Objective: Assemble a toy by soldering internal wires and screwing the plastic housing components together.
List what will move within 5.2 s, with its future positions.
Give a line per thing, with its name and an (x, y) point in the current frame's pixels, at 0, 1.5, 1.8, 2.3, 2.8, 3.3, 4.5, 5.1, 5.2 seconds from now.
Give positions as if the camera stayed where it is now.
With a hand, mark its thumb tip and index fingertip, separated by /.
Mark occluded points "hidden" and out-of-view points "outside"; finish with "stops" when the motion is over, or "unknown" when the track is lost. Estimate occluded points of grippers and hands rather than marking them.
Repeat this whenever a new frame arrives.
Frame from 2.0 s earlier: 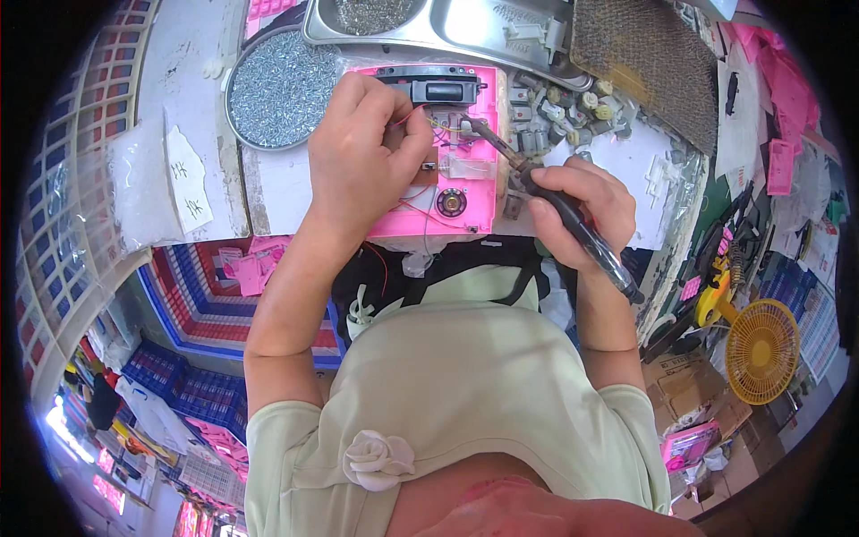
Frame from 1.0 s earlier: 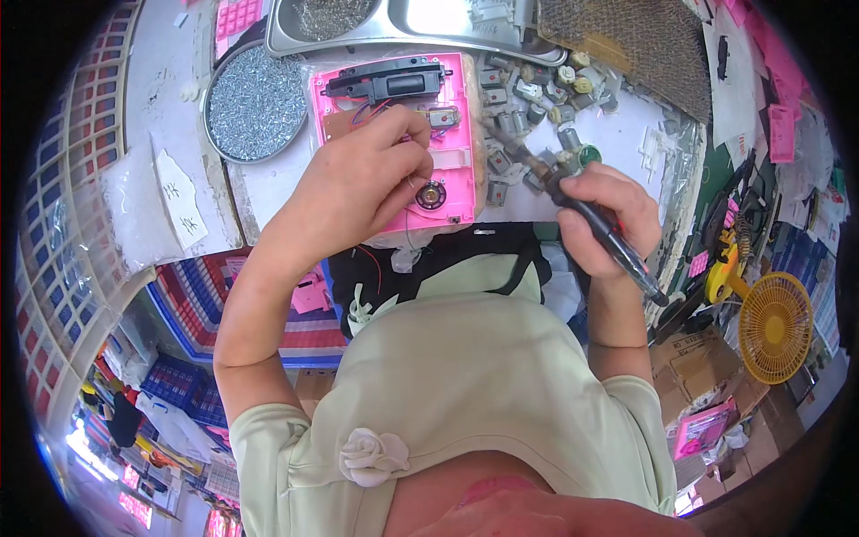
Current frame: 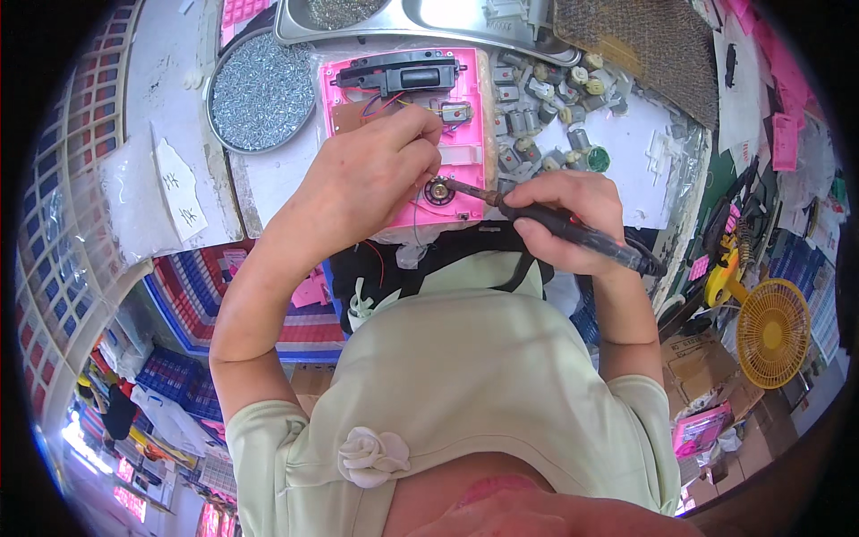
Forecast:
black soldering iron: (549, 220) (556, 226) (552, 224) (552, 223) (687, 244) (738, 301) hidden hidden hidden
left hand: (424, 172)/(422, 166) (421, 171)/(432, 160) (423, 169)/(429, 158) (425, 172)/(430, 159) (412, 167)/(422, 154) (401, 162)/(411, 152) (394, 245)/(382, 235) (385, 248)/(383, 245) (391, 253)/(388, 250)
right hand: (519, 223)/(514, 195) (529, 224)/(528, 198) (525, 227)/(525, 200) (521, 223)/(520, 197) (689, 252)/(701, 235) (746, 295)/(748, 294) (389, 235)/(375, 217) (372, 234)/(372, 217) (373, 227)/(373, 213)

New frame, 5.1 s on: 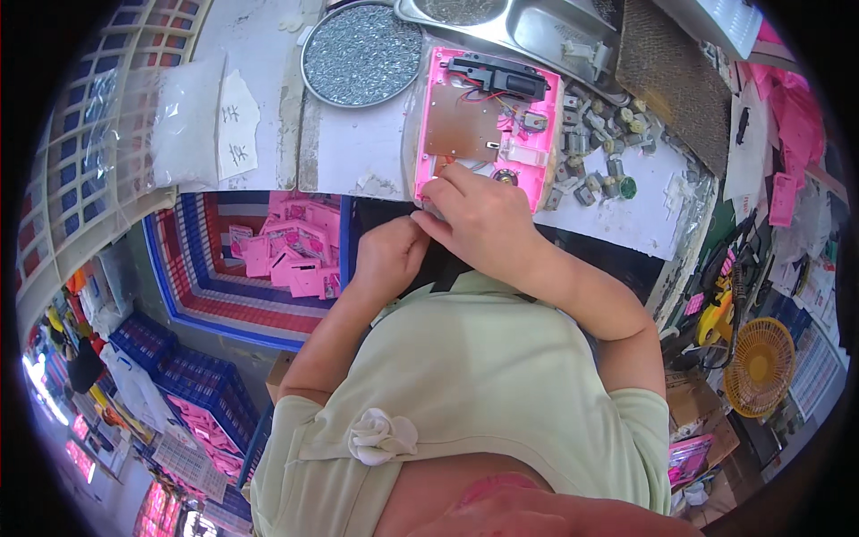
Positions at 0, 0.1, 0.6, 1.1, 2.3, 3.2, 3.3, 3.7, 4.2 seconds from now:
left hand: (424, 235)/(423, 232) (430, 241)/(427, 237) (418, 207)/(423, 188) (419, 194)/(501, 163) (496, 142)/(519, 118) (502, 140)/(517, 122) (505, 139)/(519, 120) (506, 129)/(508, 118) (504, 130)/(512, 116)
right hand: (429, 211)/(435, 194) (428, 207)/(434, 193) (498, 195)/(502, 163) (515, 194)/(521, 174) (534, 127)/(553, 128) (531, 121)/(555, 117) (534, 126)/(556, 123) (539, 128)/(555, 137) (529, 130)/(543, 117)

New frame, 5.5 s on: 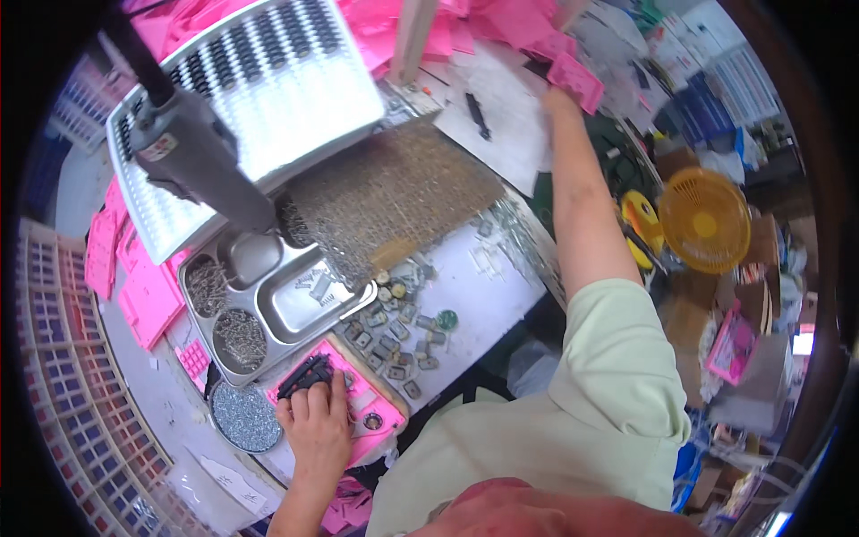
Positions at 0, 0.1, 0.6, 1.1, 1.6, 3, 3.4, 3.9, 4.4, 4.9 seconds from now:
pink plastic back cover: hidden hidden (524, 19) (531, 123) (288, 401) (331, 409) stops
left hand: (339, 405)/(334, 375) (338, 413)/(332, 379) (341, 418)/(337, 390) (312, 420)/(303, 400) (267, 421)/(257, 396) (325, 434)/(296, 420) (325, 431)/(300, 414) (255, 415)/(250, 415) (239, 409)/(239, 415) (269, 428)/(268, 433)
right hand: (548, 87)/(557, 78) (537, 94)/(546, 83) (556, 54)/(567, 54) (592, 131)/(602, 111) (354, 389)/(329, 331) (379, 404)/(351, 366) (381, 400)/(354, 364) (363, 324)/(339, 295) (243, 395)/(244, 389) (217, 398)/(216, 386)

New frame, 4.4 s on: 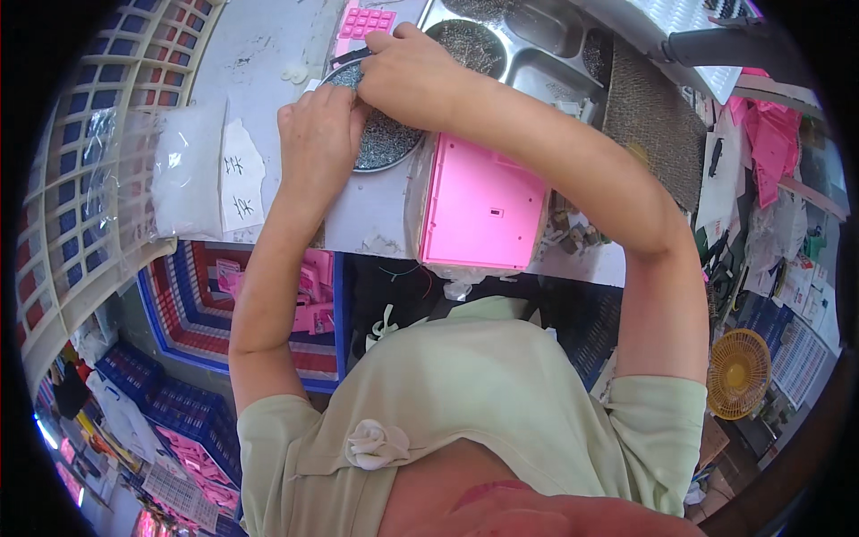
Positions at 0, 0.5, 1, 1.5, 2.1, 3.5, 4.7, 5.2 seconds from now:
gray electric screwdriver: (711, 47) (711, 47) (711, 47) (711, 47) (711, 47) (711, 47) (672, 56) (619, 101)
left hand: (365, 104)/(353, 109) (399, 145)/(384, 150) (458, 144)/(431, 145) (456, 145)/(430, 146) (453, 137)/(427, 137) (460, 226)/(472, 206) (347, 100)/(345, 96) (362, 97)/(346, 102)
right hand: (384, 98)/(388, 95) (372, 68)/(381, 61) (570, 142)/(579, 146) (554, 141)/(562, 131) (551, 142)/(559, 133) (537, 150)/(541, 139) unknown

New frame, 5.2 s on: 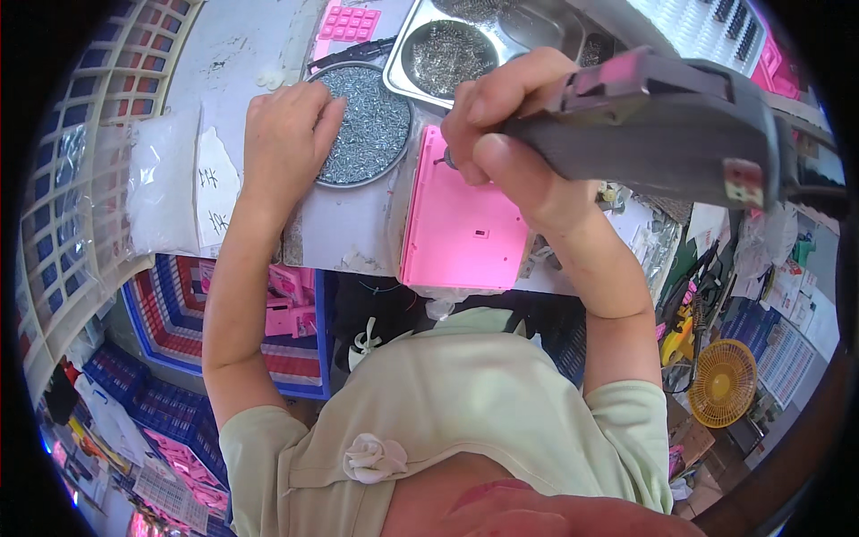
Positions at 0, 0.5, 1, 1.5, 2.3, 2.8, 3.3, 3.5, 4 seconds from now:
gray electric screwdriver: (631, 134) (676, 156) (697, 210) (725, 251) (709, 312) (712, 346) (693, 356) (690, 306) (662, 337)
left hand: (341, 103)/(325, 109) (385, 163)/(380, 156) (436, 162)/(415, 161) (454, 226)/(456, 221) (520, 266)/(529, 241) (507, 291)/(508, 284) (502, 304)/(502, 274) (354, 131)/(346, 113) (381, 130)/(359, 135)
right hand: (464, 152)/(475, 101) (569, 162)/(563, 104) (632, 214)/(638, 157) (698, 265)/(706, 217) (686, 346)/(686, 290) (695, 394)/(703, 347) (671, 409)/(682, 360) (668, 338)/(673, 288) (601, 340)/(619, 301)

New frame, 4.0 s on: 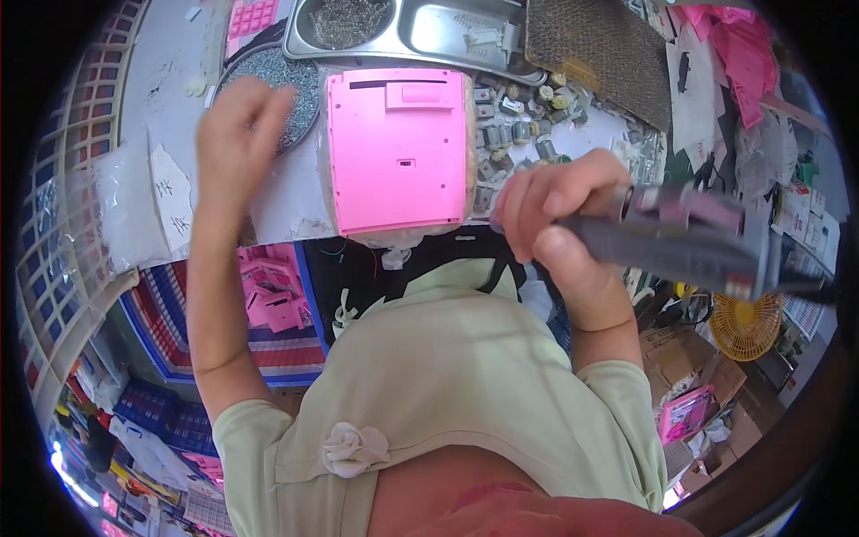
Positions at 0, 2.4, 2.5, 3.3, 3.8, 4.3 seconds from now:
gray electric screwdriver: (644, 239) (652, 233) (683, 196) outside (609, 275) (588, 283)
left hand: (289, 99)/(272, 111) (396, 176)/(392, 169) (392, 177)/(388, 168) (613, 54)/(588, 40) (405, 198)/(393, 196) (416, 196)/(400, 192)
right hand: (536, 240)/(557, 191) (596, 259)/(579, 203) (633, 200)/(615, 141) (477, 21)/outside (483, 264)/(508, 234) (470, 263)/(496, 243)

